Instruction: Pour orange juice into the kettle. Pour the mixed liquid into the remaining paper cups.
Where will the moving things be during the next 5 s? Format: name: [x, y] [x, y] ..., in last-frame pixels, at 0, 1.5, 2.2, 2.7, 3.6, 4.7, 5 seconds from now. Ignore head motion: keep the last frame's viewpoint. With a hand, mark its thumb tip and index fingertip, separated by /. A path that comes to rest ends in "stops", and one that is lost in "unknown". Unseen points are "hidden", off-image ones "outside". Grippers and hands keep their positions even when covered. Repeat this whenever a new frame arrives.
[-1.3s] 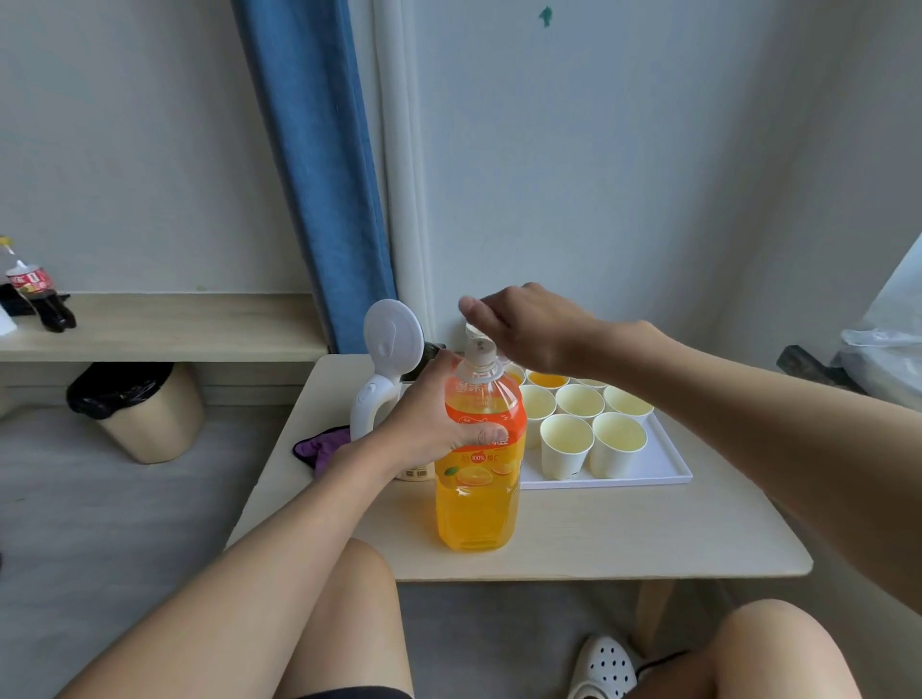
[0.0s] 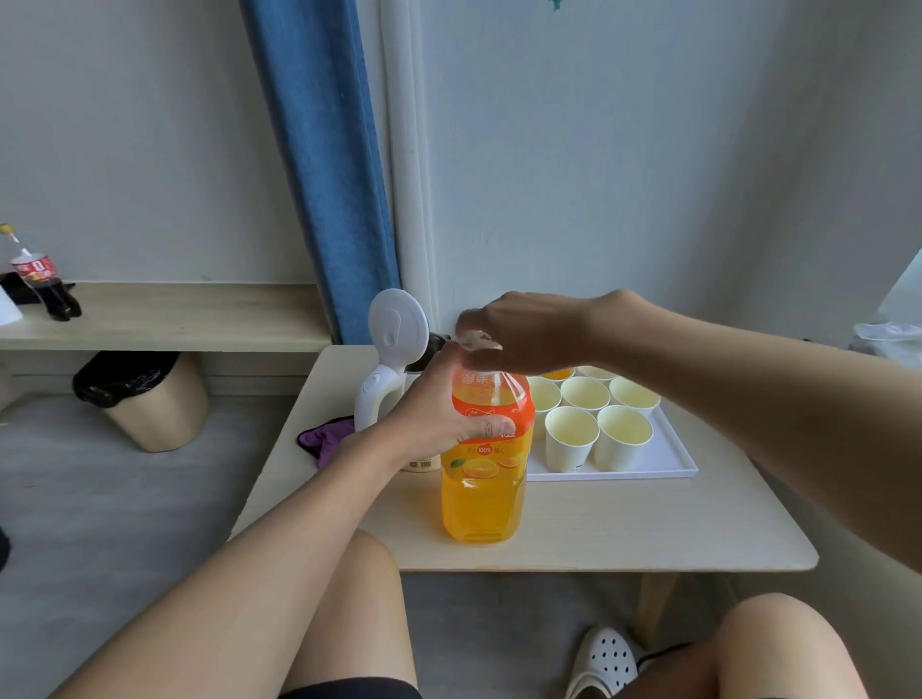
large orange juice bottle: [486, 453] [501, 433] [485, 223] [447, 278] [437, 300] stops
white electric kettle: [389, 399] [389, 399] [389, 399] [389, 399] [389, 399] [430, 395] [433, 400]
left hand: [515, 418]/[494, 347] [542, 421]/[462, 320] [516, 216]/[492, 133] [447, 274]/[451, 219] [405, 259]/[399, 247] [404, 361]/[397, 378] [384, 396]/[398, 392]
right hand: [461, 349]/[482, 344] [490, 293]/[527, 310] [481, 84]/[505, 105] [432, 186]/[451, 195] [435, 234]/[436, 247] [427, 375]/[423, 407] [400, 410]/[437, 404]

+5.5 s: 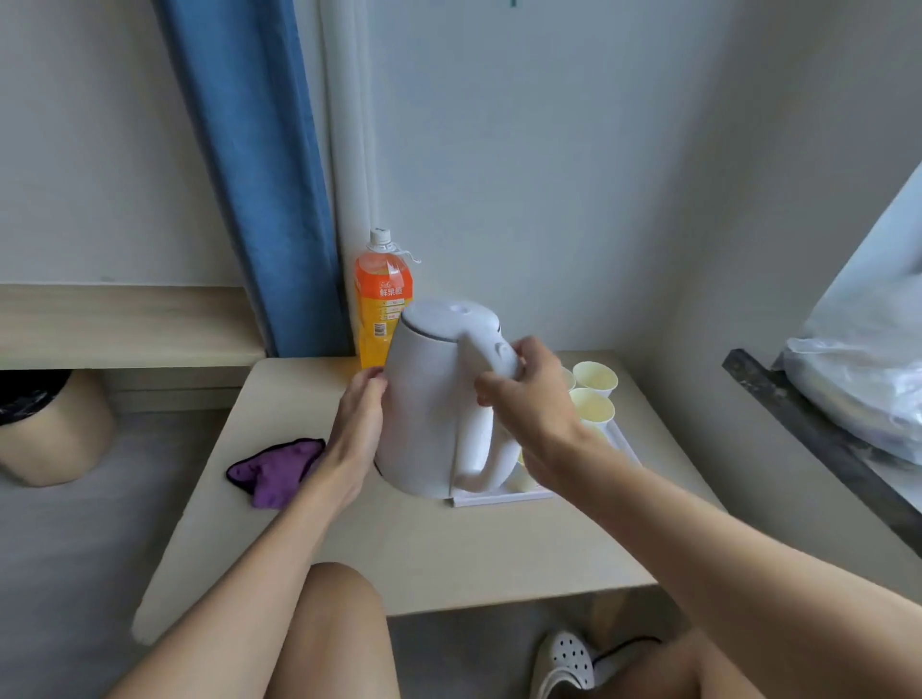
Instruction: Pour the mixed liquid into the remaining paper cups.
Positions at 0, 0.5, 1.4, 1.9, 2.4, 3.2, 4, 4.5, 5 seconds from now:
white electric kettle: [444, 402] [641, 334] [662, 356] [654, 355] [658, 358] [662, 360] stops
left hand: [383, 375]/[397, 369] [648, 367]/[588, 324] [681, 378]/[630, 360] [667, 377]/[624, 369] [672, 372]/[630, 373] [679, 377]/[639, 377] stops
right hand: [485, 386]/[492, 369] [724, 295]/[714, 284] [658, 281]/[679, 289] [632, 281]/[663, 285] stops

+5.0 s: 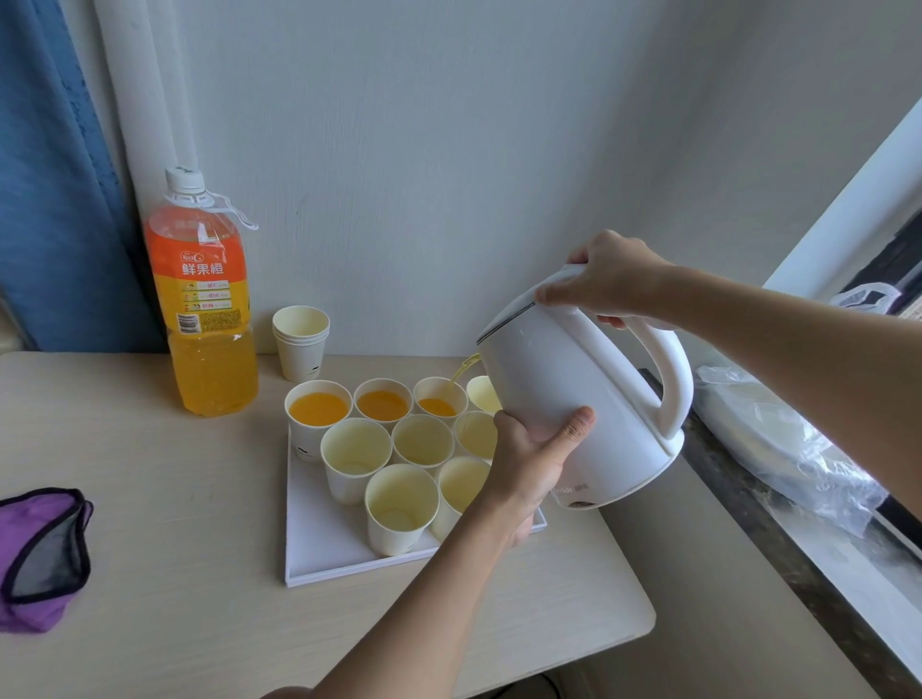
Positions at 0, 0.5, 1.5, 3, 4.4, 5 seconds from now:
white electric kettle: [576, 392] [578, 392] [577, 391] [610, 401] [622, 406] [622, 404]
left hand: [597, 413]/[548, 406] [598, 411]/[550, 407] [598, 413]/[549, 404] [627, 416]/[581, 415] [644, 420]/[597, 423] [642, 415]/[597, 418]
right hand: [541, 295]/[575, 300] [536, 294]/[570, 296] [537, 293]/[572, 301] [574, 310]/[603, 315] [582, 315]/[614, 320] [580, 314]/[612, 312]

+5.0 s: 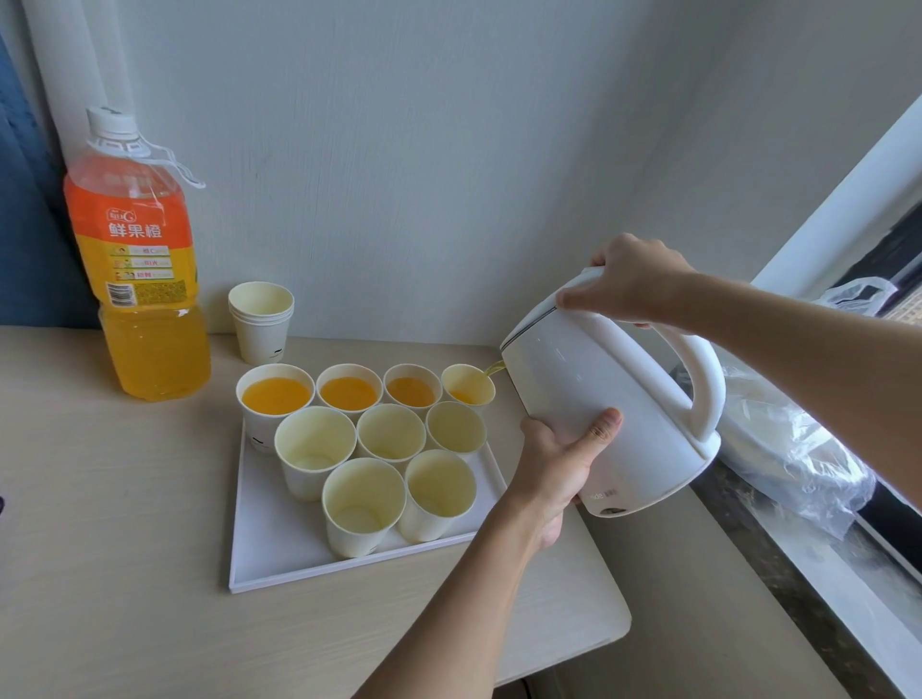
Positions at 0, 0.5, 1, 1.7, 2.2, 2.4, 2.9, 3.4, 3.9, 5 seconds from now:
white electric kettle: [606, 398] [608, 398] [609, 400] [610, 400] [609, 400] [608, 399] [609, 399] [607, 406] [591, 449] [591, 453]
left hand: [628, 411]/[579, 412] [622, 414]/[582, 415] [623, 416]/[585, 415] [624, 416]/[588, 416] [621, 416]/[583, 415] [621, 416]/[583, 415] [624, 414]/[582, 414] [621, 424]/[567, 414] [604, 469]/[552, 462] [609, 469]/[569, 469]
right hand: [566, 299]/[600, 298] [567, 299]/[599, 300] [567, 301]/[603, 300] [566, 302]/[601, 303] [564, 301]/[599, 306] [563, 301]/[598, 306] [564, 300]/[599, 304] [582, 300]/[612, 307] [553, 339]/[586, 348] [529, 340]/[554, 333]

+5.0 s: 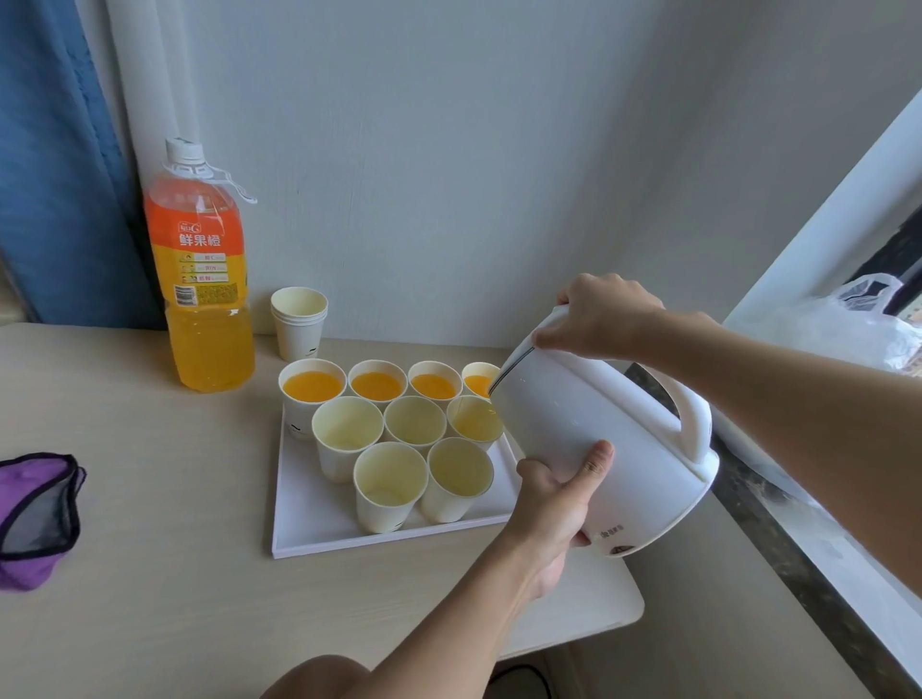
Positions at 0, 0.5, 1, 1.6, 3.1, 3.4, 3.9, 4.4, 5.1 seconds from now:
left hand: [613, 448]/[580, 455] [621, 445]/[585, 453] [621, 445]/[590, 451] [630, 443]/[592, 450] [631, 436]/[592, 446] stops
right hand: [540, 332]/[563, 326] [542, 332]/[566, 328] [538, 331]/[562, 324] [538, 335]/[562, 327] [521, 333]/[547, 324] [519, 334]/[548, 324] [514, 334]/[542, 322] [508, 336]/[536, 322] [517, 331]/[543, 321]

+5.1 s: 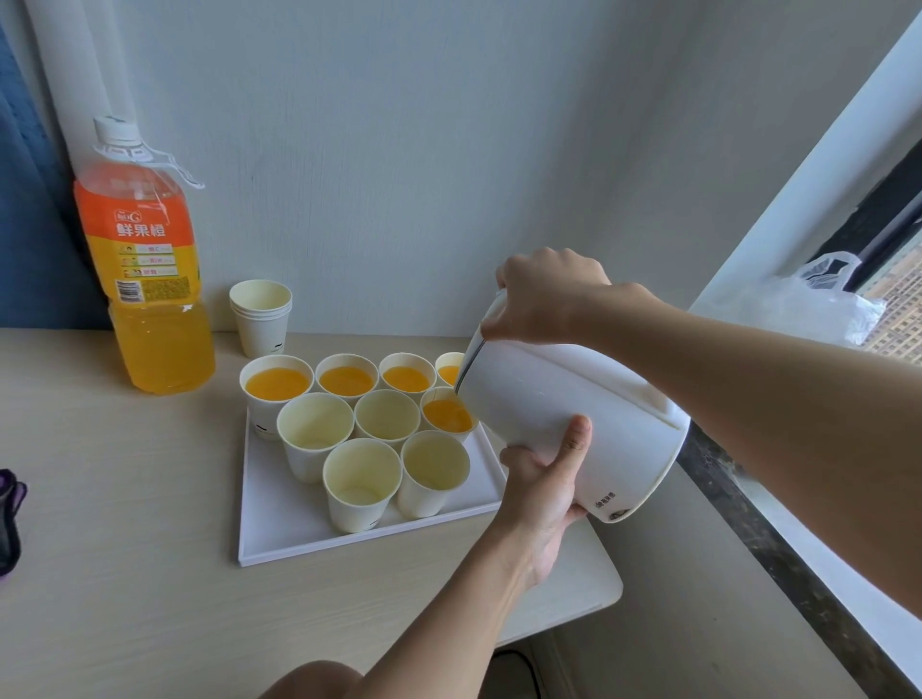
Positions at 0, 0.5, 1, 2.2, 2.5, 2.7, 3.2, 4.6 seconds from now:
white electric kettle: [572, 412] [570, 409] [500, 391] [482, 384] [485, 384] [483, 384] [477, 382] [315, 387]
left hand: [602, 419]/[562, 425] [592, 432]/[544, 426] [533, 389]/[502, 409] [519, 381]/[508, 400] [519, 386]/[516, 398] [519, 387]/[519, 400] [514, 391]/[517, 401] [250, 369]/[245, 352]
right hand: [488, 318]/[514, 308] [517, 306]/[545, 301] [406, 300]/[435, 282] [373, 310]/[403, 286] [369, 318]/[395, 288] [369, 321]/[399, 291] [369, 318]/[396, 290] [295, 213]/[339, 219]

